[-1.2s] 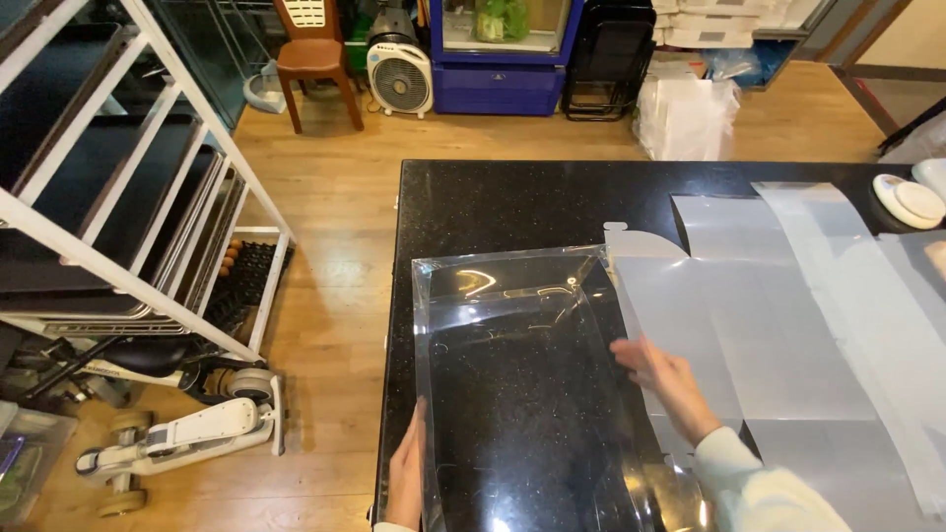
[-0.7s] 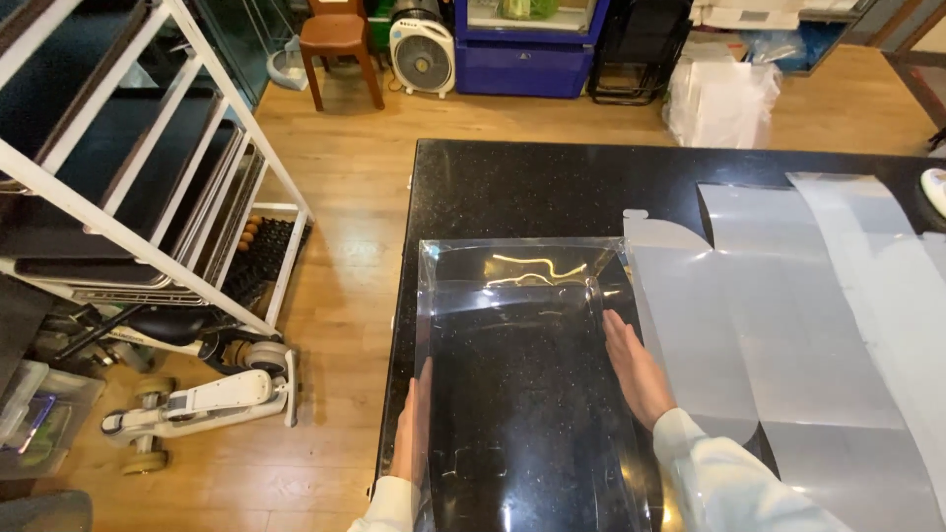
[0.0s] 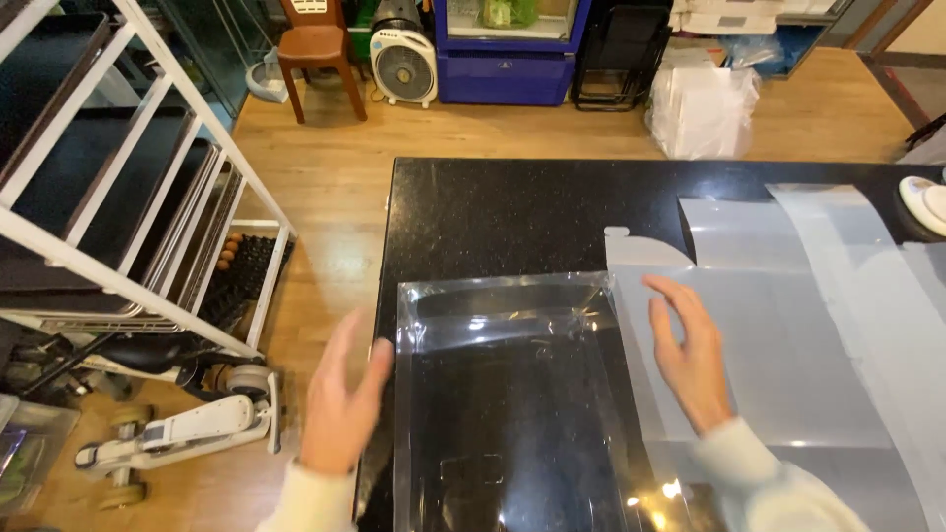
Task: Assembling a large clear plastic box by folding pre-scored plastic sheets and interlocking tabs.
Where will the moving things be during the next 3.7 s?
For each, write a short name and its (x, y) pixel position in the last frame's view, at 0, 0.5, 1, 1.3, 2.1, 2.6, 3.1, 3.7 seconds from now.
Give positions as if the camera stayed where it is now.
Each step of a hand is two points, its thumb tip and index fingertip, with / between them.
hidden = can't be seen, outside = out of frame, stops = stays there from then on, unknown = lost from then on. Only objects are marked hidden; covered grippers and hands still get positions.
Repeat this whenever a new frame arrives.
clear plastic box: (517, 414) (515, 403) (515, 421) (511, 430) (507, 426) (506, 415) (507, 421) (506, 386)
left hand: (395, 355)/(377, 323) (449, 451)/(453, 416) (441, 468)/(441, 432) (449, 459)/(444, 428) (378, 410)/(395, 387) (378, 402)/(393, 383) (400, 521)/(403, 495) (380, 466)/(403, 435)
right hand: (630, 312)/(623, 299) (611, 387)/(582, 358) (621, 361)/(673, 388) (581, 437)/(575, 435) (604, 346)/(582, 342) (583, 269)/(556, 274) (638, 424)/(609, 415) (622, 424)/(605, 399)

